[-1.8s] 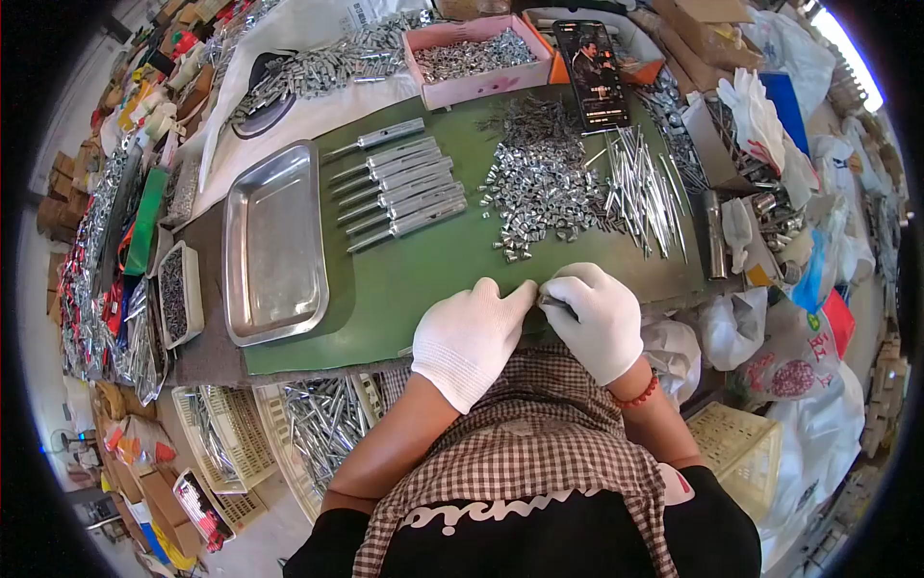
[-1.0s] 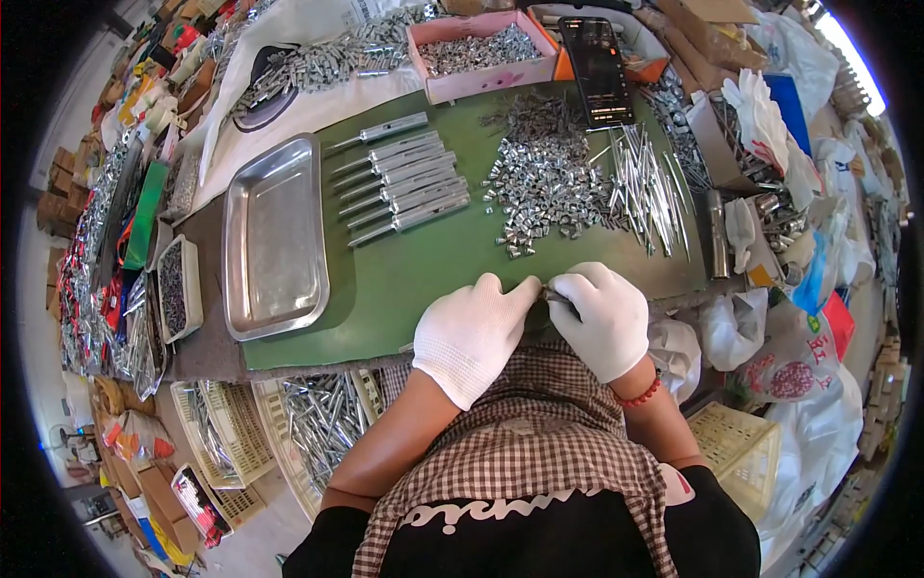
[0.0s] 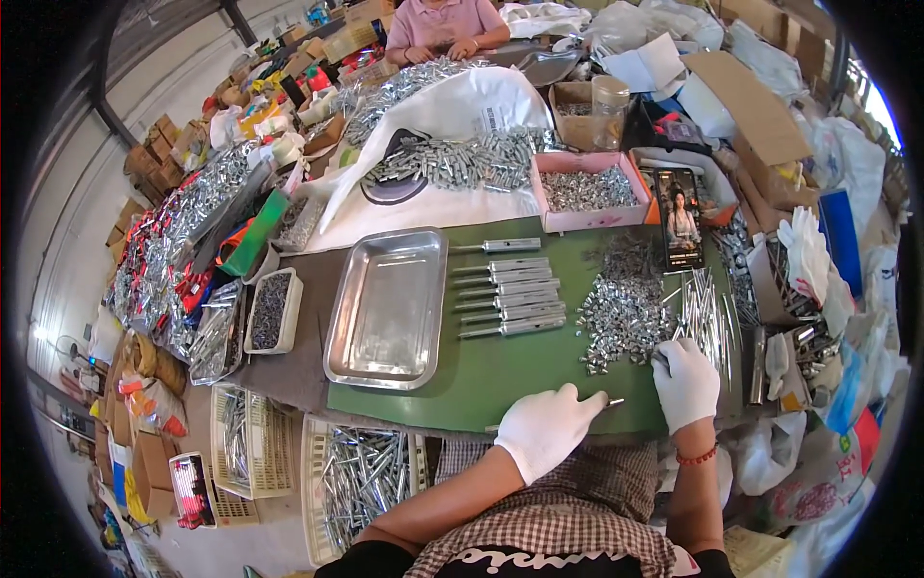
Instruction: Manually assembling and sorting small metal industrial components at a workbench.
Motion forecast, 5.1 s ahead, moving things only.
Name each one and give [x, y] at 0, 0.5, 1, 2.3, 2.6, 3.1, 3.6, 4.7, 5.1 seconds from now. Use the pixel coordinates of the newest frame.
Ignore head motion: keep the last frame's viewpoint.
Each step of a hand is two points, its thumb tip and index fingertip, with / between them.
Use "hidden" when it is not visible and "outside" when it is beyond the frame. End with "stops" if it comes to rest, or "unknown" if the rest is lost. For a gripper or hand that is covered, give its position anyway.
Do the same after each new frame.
silver metal tube assembly with rod: [501, 246] [501, 246] [501, 246] [501, 246] [501, 246] [501, 246] [501, 246] [593, 374] [578, 396]
small dark metal hand tool: [661, 360] [656, 372] [629, 408] [662, 369] [653, 375] [666, 380] [648, 386] [647, 370] [638, 390]
left hand: [581, 419]/[593, 401] [578, 411]/[590, 397] [581, 415]/[593, 398] [579, 417]/[597, 395] [580, 419]/[595, 400] [574, 418]/[561, 414] [458, 403]/[460, 381] [584, 389]/[592, 364] [575, 403]/[594, 384]
right hand: [657, 362]/[662, 356] [647, 370]/[652, 366] [615, 408]/[619, 399] [664, 348]/[646, 384] [675, 347]/[645, 388] [687, 356]/[657, 394] [666, 358]/[636, 389] [641, 365]/[616, 362] [621, 392]/[620, 390]

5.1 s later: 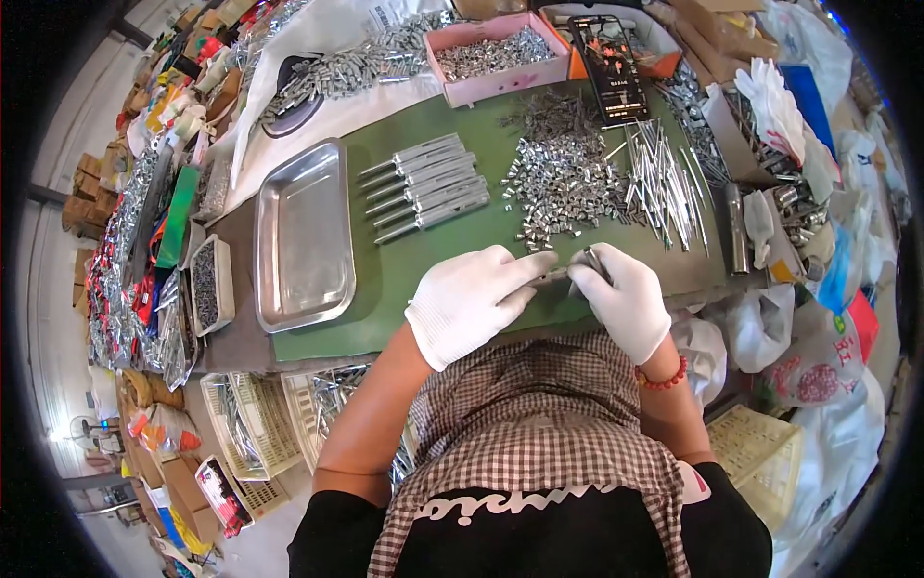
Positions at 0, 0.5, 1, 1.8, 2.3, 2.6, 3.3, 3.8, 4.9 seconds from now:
silver metal tube assembly with rod: [525, 282] [532, 283] [518, 302] [518, 300] [513, 300] [508, 298] [510, 301] hidden [511, 295]
small dark metal hand tool: [596, 264] [601, 270] [620, 251] [597, 228] [578, 282] [551, 223] [594, 285] [582, 287] [580, 278]
left hand: [523, 290]/[540, 264] [525, 291]/[541, 268] [529, 304]/[542, 285] [534, 300]/[545, 281] [536, 300]/[545, 278] [532, 297]/[540, 278] [540, 302]/[550, 274] unknown
right hand: [576, 269]/[575, 267] [578, 283]/[579, 265] [600, 254]/[602, 243] [595, 233]/[600, 227] [564, 285]/[570, 273] [548, 228]/[546, 220] [580, 286]/[587, 275] [572, 287]/[578, 278] [573, 278]/[582, 272]

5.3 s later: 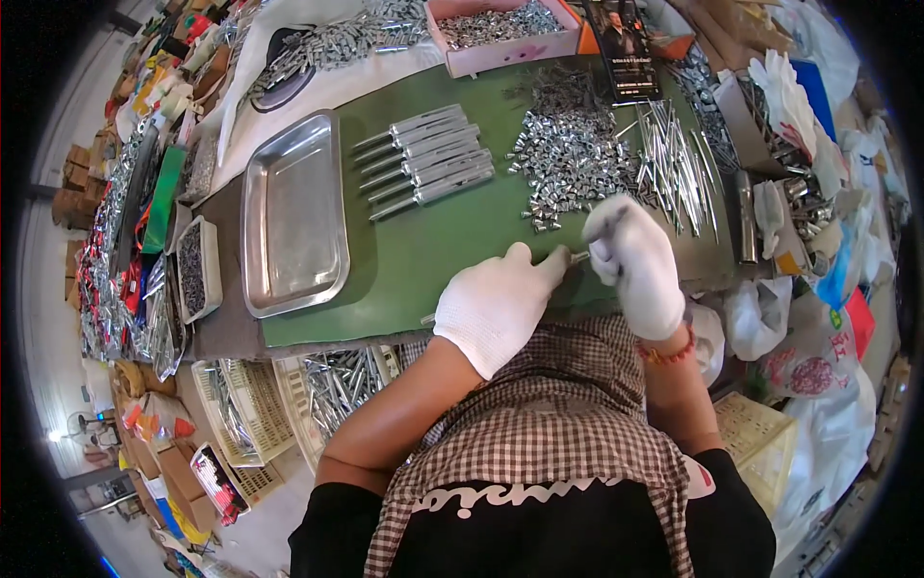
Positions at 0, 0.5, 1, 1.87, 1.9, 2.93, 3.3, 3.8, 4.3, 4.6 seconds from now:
silver metal tube assembly with rod: [520, 283] [505, 290] [337, 380] hidden hidden hidden hidden hidden hidden hidden
silver metal tube assembly with rod: [439, 192] [439, 192] [439, 192] [452, 221] [467, 231] [513, 277] [509, 280] [510, 280] [520, 282] [522, 284]
small dark metal hand tool: [612, 231] [610, 237] [626, 235] [596, 231] [596, 233] [577, 213] [573, 204] [568, 201] [594, 269] [631, 227]
left hand: [542, 283]/[553, 255] [548, 282]/[543, 271] [359, 372]/[343, 350] [483, 225]/[477, 207] [493, 234]/[488, 213] [531, 278]/[541, 257] [530, 277]/[542, 255] [531, 277]/[542, 256] [540, 282]/[552, 262] [539, 283]/[553, 261]
right hand: [611, 214]/[599, 239] [620, 206]/[592, 246] [654, 198]/[616, 238] [594, 230]/[571, 215] [592, 231]/[570, 216] [571, 217]/[571, 205] [570, 209]/[575, 198] [565, 213]/[570, 197] [579, 267]/[581, 260] [614, 226]/[614, 214]

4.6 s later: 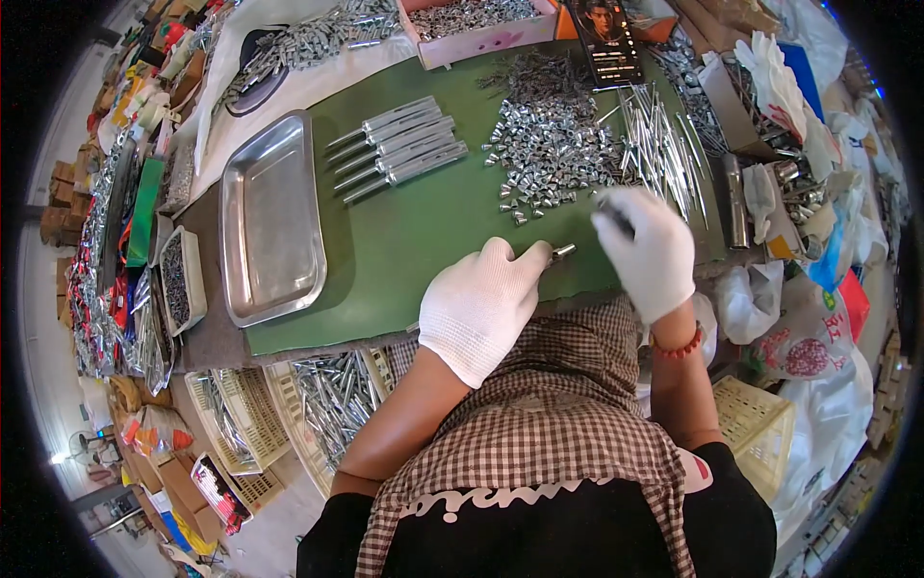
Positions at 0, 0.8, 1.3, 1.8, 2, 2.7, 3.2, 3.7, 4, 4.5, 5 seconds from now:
silver metal tube assembly with rod: [505, 282] [502, 284] [500, 284] [500, 281] [499, 283] [498, 281] [507, 283] [322, 403] hidden hidden hidden
silver metal tube assembly with rod: [411, 172] [411, 172] [411, 172] [411, 172] [411, 172] [411, 172] [411, 172] [411, 172] [411, 172] [463, 223] [503, 270]
small dark metal hand tool: [616, 218] [584, 218] [571, 262] [587, 257] [584, 260] [619, 208] [616, 232] [618, 218] [586, 214] [589, 229] [581, 241]
left hand: [522, 279]/[536, 257] [524, 278]/[536, 253] [526, 281]/[535, 253] [525, 279]/[538, 250] [526, 281]/[538, 251] [527, 277]/[542, 248] [543, 268]/[539, 262] [333, 395]/[318, 381] [413, 234]/[411, 204] [474, 237]/[478, 215] [498, 277]/[517, 247]
right hand: [599, 217]/[599, 205] [594, 220]/[591, 211] [570, 265]/[559, 246] [569, 257]/[569, 245] [569, 260]/[567, 250] [628, 176]/[591, 215] [644, 191]/[606, 248] [639, 183]/[603, 236] [575, 211]/[554, 224] [581, 236]/[555, 229] [566, 245]/[563, 245]

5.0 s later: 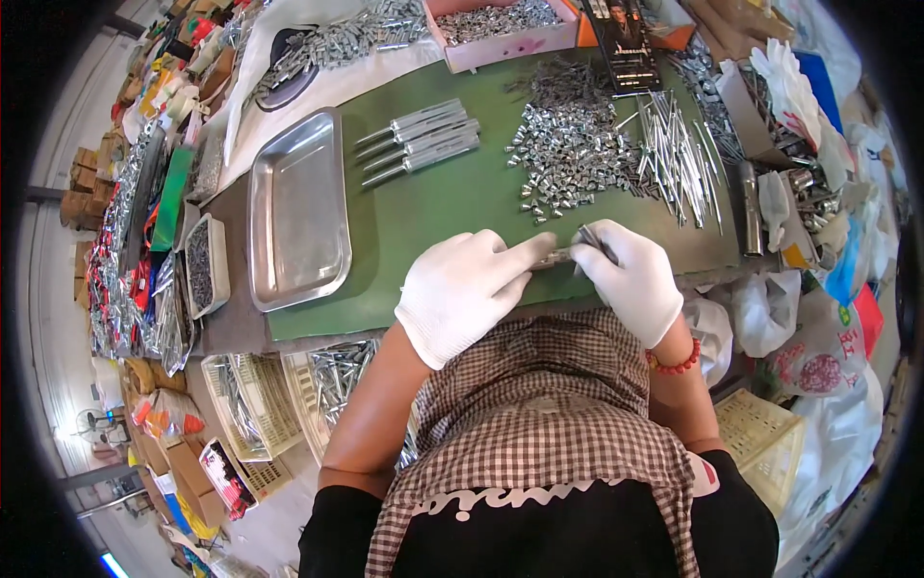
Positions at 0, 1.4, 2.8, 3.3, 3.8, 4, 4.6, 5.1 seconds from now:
silver metal tube assembly with rod: [520, 267] [510, 278] [508, 277] [511, 278] [498, 288] [512, 275] [347, 394] hidden
small dark metal hand tool: [596, 243] [580, 260] [582, 260] [630, 211] [605, 227] [623, 225] [625, 223] [597, 230]
left hand: [515, 275]/[534, 246] [533, 275]/[543, 253] [535, 276]/[543, 253] [535, 277]/[548, 251] [540, 276]/[538, 264] [547, 269]/[540, 261] [361, 389]/[351, 387] [377, 359]/[362, 355]
right hand: [582, 246]/[579, 246] [566, 261]/[576, 254] [576, 258]/[582, 251] [619, 190]/[606, 222] [619, 193]/[585, 242] [654, 192]/[613, 234] [638, 185]/[614, 219] [590, 211]/[580, 233]

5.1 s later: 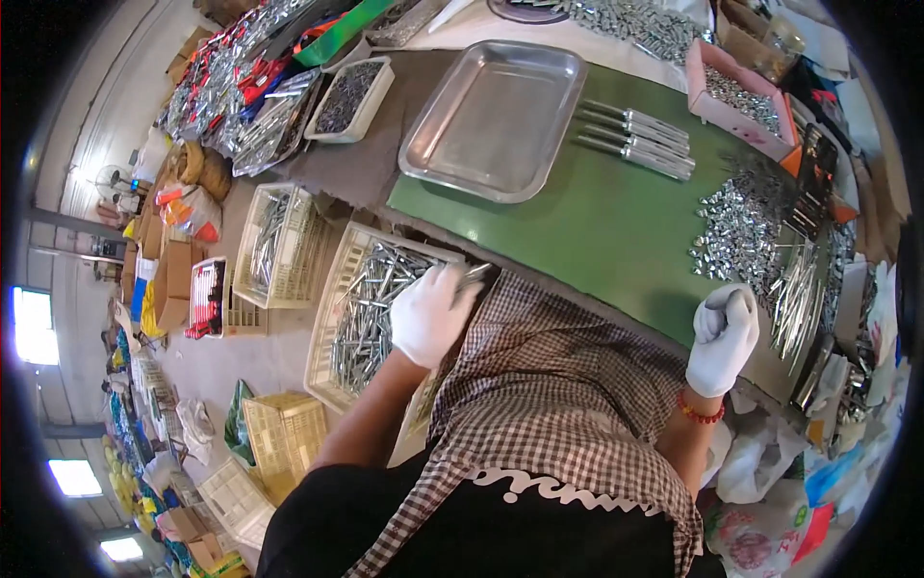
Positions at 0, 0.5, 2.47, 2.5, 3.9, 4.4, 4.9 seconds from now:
silver metal tube assembly with rod: [644, 147] [644, 147] [658, 297] [656, 297] [653, 295] stops
small dark metal hand tool: [726, 308] [716, 302] [750, 303] [752, 294] [738, 280] [720, 319] [703, 324]
left hand: [471, 287]/[458, 275] [578, 241]/[593, 219] [664, 307]/[682, 301] stops
right hand: [730, 291]/[714, 301] [698, 293]/[687, 293] [734, 296]/[738, 292] [741, 287]/[744, 283] [730, 278]/[735, 276] [708, 308]/[713, 305] [695, 317]/[704, 309]

